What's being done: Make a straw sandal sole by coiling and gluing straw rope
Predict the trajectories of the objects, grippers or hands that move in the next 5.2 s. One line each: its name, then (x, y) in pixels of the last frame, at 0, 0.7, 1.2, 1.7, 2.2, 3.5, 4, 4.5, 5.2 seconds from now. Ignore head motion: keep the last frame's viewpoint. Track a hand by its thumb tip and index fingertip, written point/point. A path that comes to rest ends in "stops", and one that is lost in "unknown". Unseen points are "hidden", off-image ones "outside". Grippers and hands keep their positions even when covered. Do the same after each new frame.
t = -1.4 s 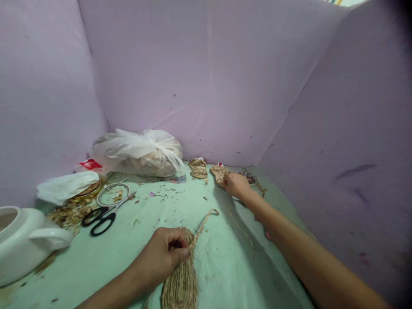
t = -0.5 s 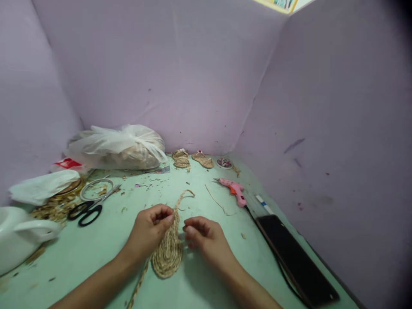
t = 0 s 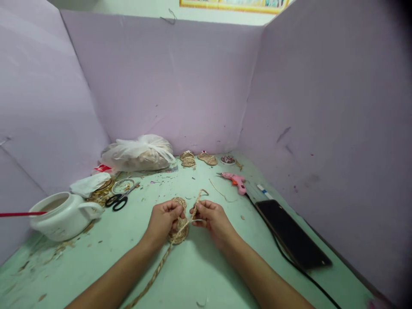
braided straw rope: (183, 224) (185, 222) (181, 221) (181, 217) (184, 220) (180, 209) (177, 205) (175, 220) (183, 185)
left hand: (186, 207)/(182, 217) (188, 224)/(184, 226) (184, 220)/(183, 233) (180, 213)/(182, 216) (183, 219)/(179, 228) (177, 205)/(178, 213) (172, 198)/(174, 201) (158, 234)/(157, 230) (161, 194)/(162, 198)
right hand: (194, 204)/(195, 210) (191, 202)/(188, 205) (185, 209)/(186, 214) (188, 207)/(191, 213) (187, 214)/(192, 221) (182, 207)/(186, 223) (190, 205)/(191, 212) (187, 212)/(178, 204) (189, 180)/(195, 188)

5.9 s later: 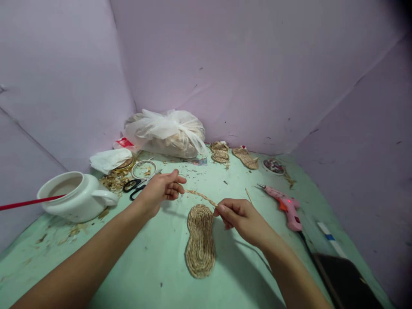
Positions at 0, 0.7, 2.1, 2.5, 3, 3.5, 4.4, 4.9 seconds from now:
braided straw rope: (211, 203) (220, 221) hidden (215, 274) (210, 211) (213, 208) (210, 213) (216, 212)
left hand: (183, 172)/(185, 183) (178, 175)/(185, 176) (180, 186)/(179, 187) (192, 302)/outside (202, 222)/(192, 235) (193, 194)/(188, 205) (193, 205)/(191, 212) (187, 201)/(185, 205)
right hand: (216, 208)/(215, 219) (216, 205)/(211, 197) unknown

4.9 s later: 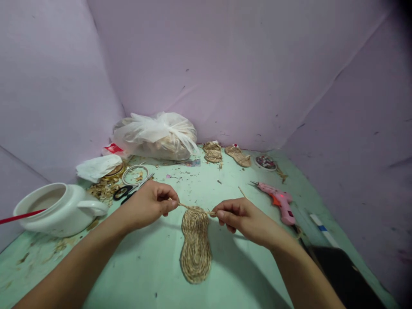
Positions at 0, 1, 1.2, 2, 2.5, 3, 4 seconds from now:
braided straw rope: (209, 214) (211, 217) (213, 213) (202, 241) (197, 214) (200, 229) (204, 226)
left hand: (178, 205)/(177, 209) (181, 211)/(181, 213) (183, 216)/(183, 219) (199, 241)/(195, 252) (197, 220)/(194, 226) (199, 229)/(196, 233) (192, 215)/(185, 220)
right hand: (216, 213)/(215, 222) (218, 216)/(218, 229) (220, 215)/(220, 224) (203, 230)/(201, 240) (201, 218)/(195, 224) (203, 216)/(203, 229) (207, 222)/(215, 235)

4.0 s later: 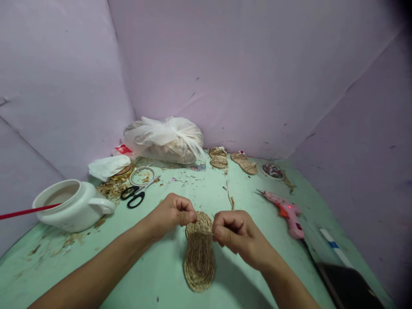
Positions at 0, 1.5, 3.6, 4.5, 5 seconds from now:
braided straw rope: (210, 232) (218, 211) (234, 211) (216, 225) (195, 205)
left hand: (198, 220)/(191, 224) (191, 196)/(185, 212) (167, 180)/(167, 171) (204, 226)/(204, 239) (197, 205)/(196, 215)
right hand: (214, 228)/(221, 242) (221, 214)/(225, 221) (242, 222)/(234, 218) (223, 227)/(218, 231) (249, 198)/(245, 193)

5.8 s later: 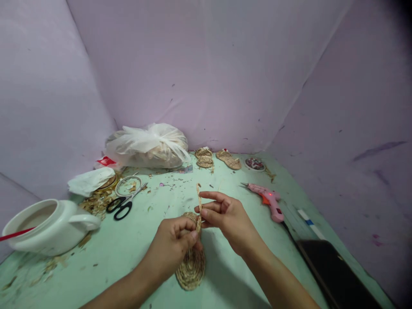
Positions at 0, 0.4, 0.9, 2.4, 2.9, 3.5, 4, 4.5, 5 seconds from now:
braided straw rope: (198, 223) (194, 229) (192, 221) (231, 218) (229, 219) (229, 220) (229, 220) (228, 220) (211, 226)
black-handled scissors: (125, 203) (125, 203) (125, 203) (187, 208) (188, 211) (189, 212) (188, 212) (126, 196) (110, 201)
left hand: (204, 234)/(200, 246) (200, 225)/(198, 238) (198, 223)/(200, 233) (177, 221)/(189, 202) (178, 224)/(191, 202) (178, 227)/(194, 206) (176, 221)/(191, 212) (125, 197)/(119, 206) (163, 192)/(160, 199)
right hand: (199, 210)/(199, 196) (200, 209)/(202, 196) (193, 213)/(188, 213) (214, 197)/(212, 192) (211, 205)/(208, 200) (208, 205)/(210, 203) (209, 203)/(211, 200) (209, 204)/(213, 199) (200, 221)/(198, 212)

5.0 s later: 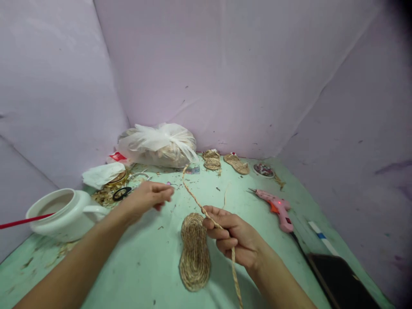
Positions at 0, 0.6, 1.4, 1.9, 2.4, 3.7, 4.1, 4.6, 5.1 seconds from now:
braided straw rope: (220, 228) (194, 233) (188, 235) (193, 229) (191, 237) (197, 222) (206, 219) (212, 213) (213, 215)
left hand: (172, 190)/(169, 197) (181, 192)/(182, 196) (190, 198)/(184, 205) (178, 185)/(181, 190) (183, 194)/(175, 200) (185, 202)/(179, 207) (182, 194)/(178, 195) (181, 191)/(175, 202) (175, 191)/(174, 193)
right hand: (209, 222)/(207, 213) (186, 225)/(187, 238) (179, 252)/(181, 243) (184, 229)/(182, 236) (185, 241)/(192, 259) (198, 228)/(203, 245) (202, 221)/(205, 233) (207, 215)/(205, 223) (214, 218)/(212, 226)

